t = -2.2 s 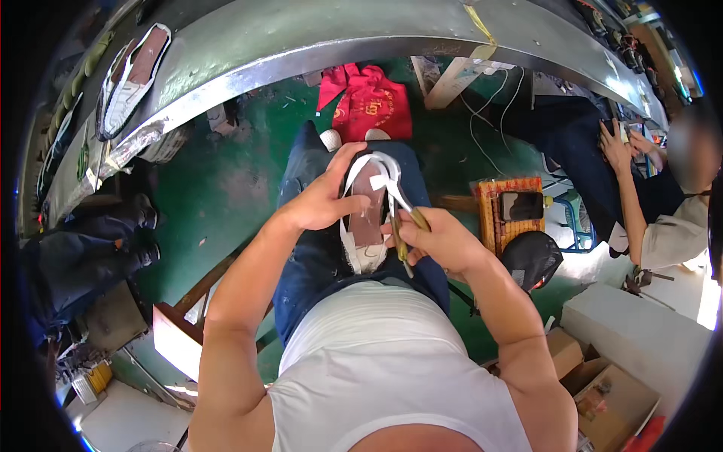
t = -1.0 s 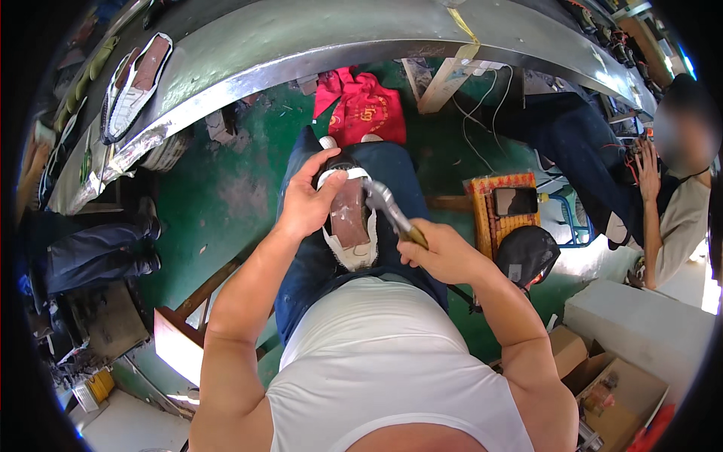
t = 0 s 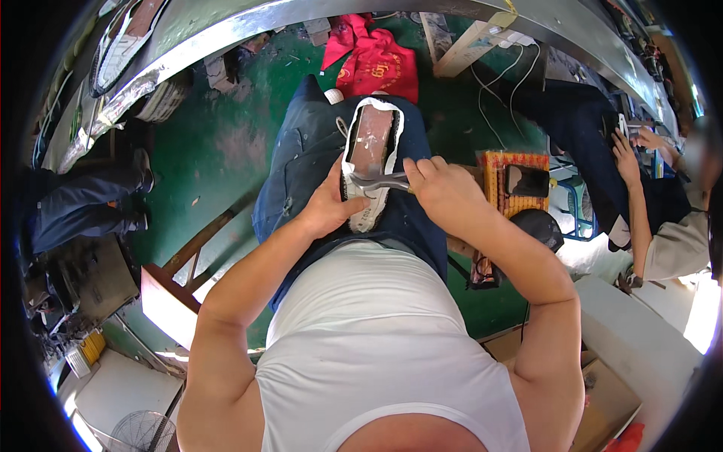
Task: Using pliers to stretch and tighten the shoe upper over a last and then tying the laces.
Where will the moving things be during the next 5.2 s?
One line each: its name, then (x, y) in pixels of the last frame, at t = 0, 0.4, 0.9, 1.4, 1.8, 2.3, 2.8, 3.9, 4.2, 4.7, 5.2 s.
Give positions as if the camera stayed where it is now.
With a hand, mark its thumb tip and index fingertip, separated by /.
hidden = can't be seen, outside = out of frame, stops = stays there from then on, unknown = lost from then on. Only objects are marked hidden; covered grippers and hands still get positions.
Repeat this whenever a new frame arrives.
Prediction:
lasting pliers with yellowish handles: (390, 181) (389, 187) (381, 184) (399, 156) (391, 120) (379, 160) (449, 169) (404, 181) (397, 167) (404, 170) (405, 185)
black shoe with brown laces on a last: (369, 160) (374, 160) (373, 155) (376, 154) (374, 160) (372, 161) (352, 146) (382, 162) (379, 160) (387, 164) (379, 162)
left hand: (368, 202)/(354, 155) (366, 202)/(348, 149) (334, 149)/(342, 143) (360, 162)/(354, 131) (368, 170)/(371, 136) (362, 191)/(338, 154) (356, 153)/(340, 82) (364, 168)/(356, 171) (359, 157)/(354, 159) (367, 170)/(364, 173) (374, 186)/(359, 134)
right hand: (419, 193)/(413, 168) (406, 206)/(409, 192) (392, 207)/(398, 191) (412, 178)/(418, 165) (398, 149)/(408, 147) (389, 181)/(399, 186) (453, 178)/(437, 187) (424, 212)/(416, 198) (414, 193)/(414, 179) (437, 202)/(442, 190) (417, 199)/(420, 185)

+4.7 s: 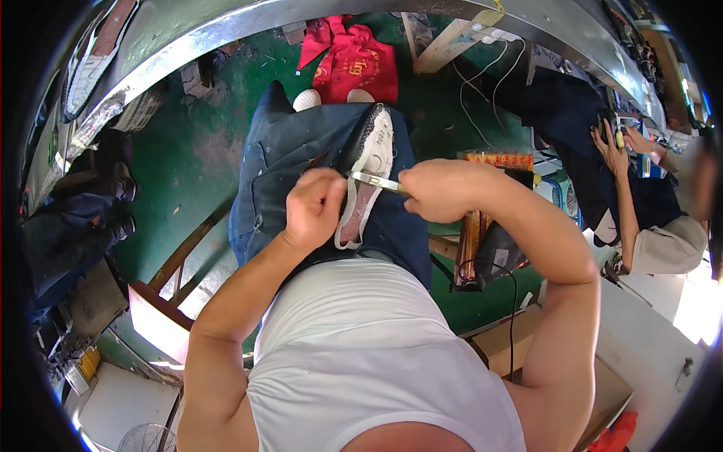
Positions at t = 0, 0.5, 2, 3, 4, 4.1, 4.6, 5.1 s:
lasting pliers with yellowish handles: (382, 182) (384, 195) (373, 130) (384, 177) hidden hidden hidden hidden
black shoe with brown laces on a last: (364, 176) (356, 172) (355, 170) (359, 168) (339, 173) (342, 172) (352, 174) (357, 182)
left hand: (344, 184)/(341, 187) (352, 198)/(335, 143) (351, 178)/(360, 147) (370, 197)/(331, 136) (309, 142)/(331, 144) (316, 146)/(330, 148) (338, 157)/(330, 144) (378, 138)/(343, 132)
right hand: (417, 215)/(422, 200) (397, 210)/(399, 195) (385, 146)/(400, 156) (391, 197)/(404, 199) (356, 198)/(361, 171) (346, 214)/(350, 197) (353, 224)/(373, 219) (359, 236)/(379, 236)

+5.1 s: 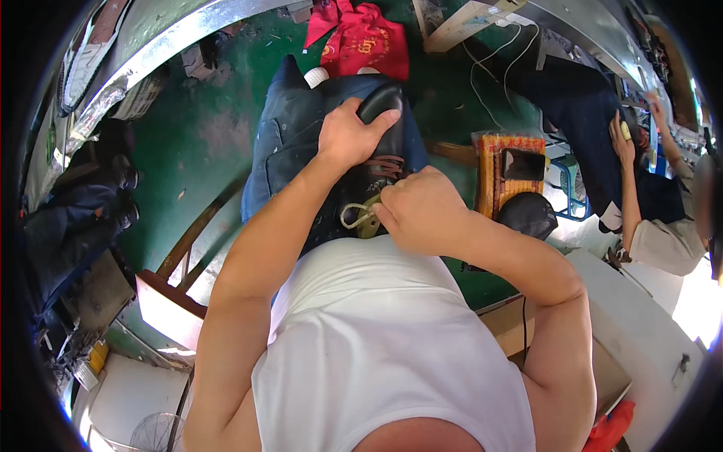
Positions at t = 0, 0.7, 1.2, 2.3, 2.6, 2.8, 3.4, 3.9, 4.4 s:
black shoe with brown laces on a last: (376, 160) (356, 165) (356, 163) (356, 161) (367, 156) (364, 156) (359, 158) (361, 150) (363, 153)
left hand: (397, 117)/(359, 111) (366, 112)/(331, 112) (362, 108)/(342, 113) (349, 132)/(349, 129) (376, 162)/(377, 166) (358, 169)/(374, 157) (317, 169)/(305, 193) (360, 158)/(369, 146) (336, 173)/(374, 156)
right hand: (380, 215)/(400, 215) (356, 210)/(378, 202) (372, 210)/(385, 200) (401, 187)/(419, 200) (381, 72)/(365, 82) (375, 134)/(357, 142) (428, 190)/(430, 194) (362, 168)/(365, 181) (371, 158)/(375, 175)

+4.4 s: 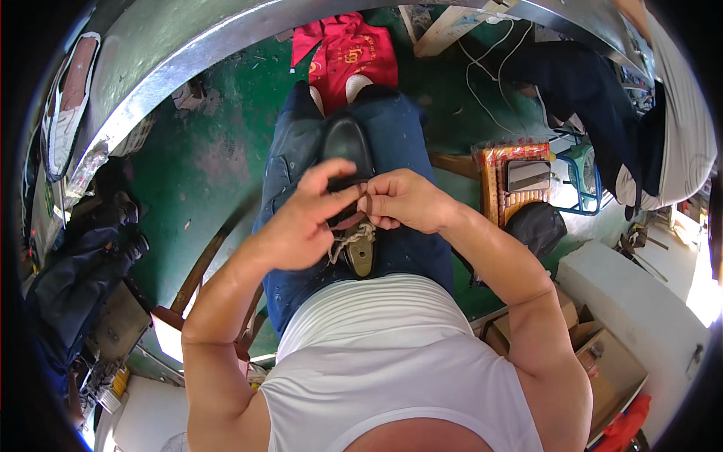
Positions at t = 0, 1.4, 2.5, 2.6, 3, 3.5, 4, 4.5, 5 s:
black shoe with brown laces on a last: (351, 192) (352, 187) outside outside hidden hidden hidden hidden hidden
left hand: (326, 216)/(361, 196) (303, 215)/(298, 201) unknown
right hand: (359, 198)/(366, 214) (365, 244)/(376, 186) outside outside outside outside outside outside (456, 37)/(466, 1)

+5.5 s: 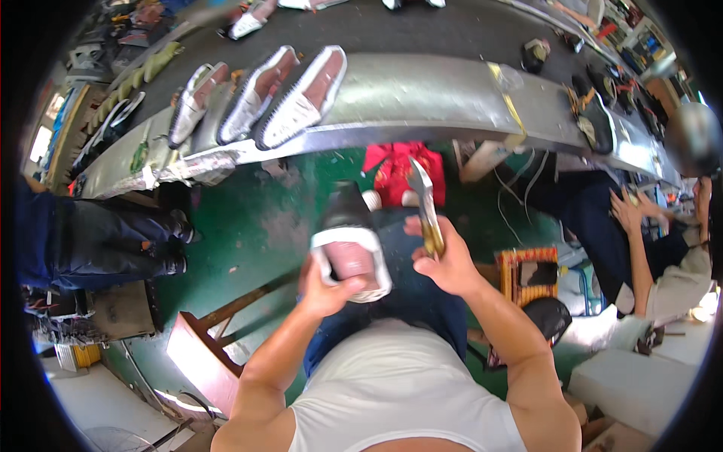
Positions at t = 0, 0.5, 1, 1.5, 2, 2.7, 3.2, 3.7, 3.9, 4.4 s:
lasting pliers with yellowish handles: (427, 210) (429, 215) (429, 276) (417, 261) (411, 253) (423, 257) (446, 269) (429, 287) (427, 290) (445, 272)
black shoe with orange laces on a last: (349, 246) (407, 272) (398, 267) (391, 268) (392, 270) (396, 264) (411, 265) (415, 267) (415, 262) (421, 265)
left hand: (362, 283)/(338, 229) (410, 254)/(413, 213) (392, 229)/(394, 205) (384, 231)/(386, 209) (380, 232)/(380, 212) (379, 265)/(375, 225) (403, 297)/(382, 252) (395, 262)/(394, 252) (389, 259)/(385, 245) (409, 275)/(413, 250)
right hand: (412, 259)/(419, 223) (421, 258)/(427, 230) (428, 303)/(419, 297) (419, 282)/(412, 285) (427, 278)/(429, 269) (411, 278)/(424, 265) (450, 292)/(454, 277) (450, 307)/(449, 293) (443, 310)/(445, 294) (461, 288)/(463, 279)

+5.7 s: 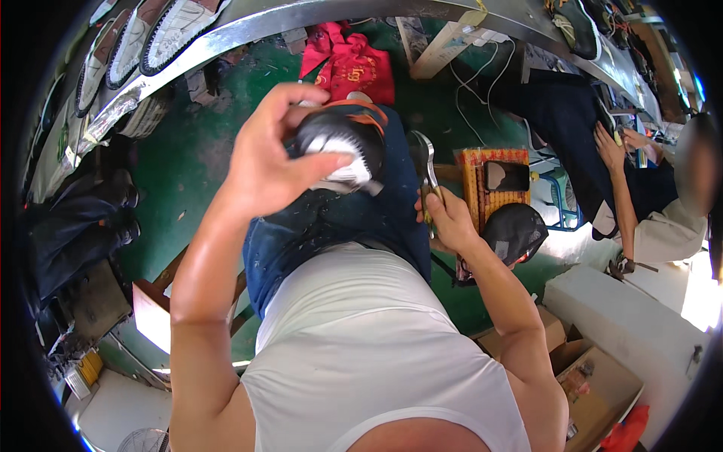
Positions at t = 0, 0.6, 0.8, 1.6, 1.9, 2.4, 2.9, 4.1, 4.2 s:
lasting pliers with yellowish handles: (429, 179) (381, 193) (381, 186) (386, 186) (401, 172) (382, 147) (376, 183) hidden hidden
black shoe with orange laces on a last: (339, 147) (361, 177) (365, 180) (362, 172) (360, 174) (362, 175) (357, 176) (336, 165) (333, 162)
left hand: (343, 157)/(326, 100) (339, 200)/(337, 187) (329, 181)/(337, 166) (355, 178)/(351, 141) (352, 178)/(360, 147) (350, 188)/(343, 147) (344, 218)/(328, 166) (309, 166)/(317, 146) (308, 191)/(325, 174)
right hand: (426, 198)/(422, 203) (403, 216)/(395, 183) (413, 211)/(421, 203) (380, 202)/(377, 204) (405, 187)/(398, 199) (390, 169)/(400, 185) (385, 204)/(395, 203) (364, 189)/(366, 184) (367, 185)/(376, 195)

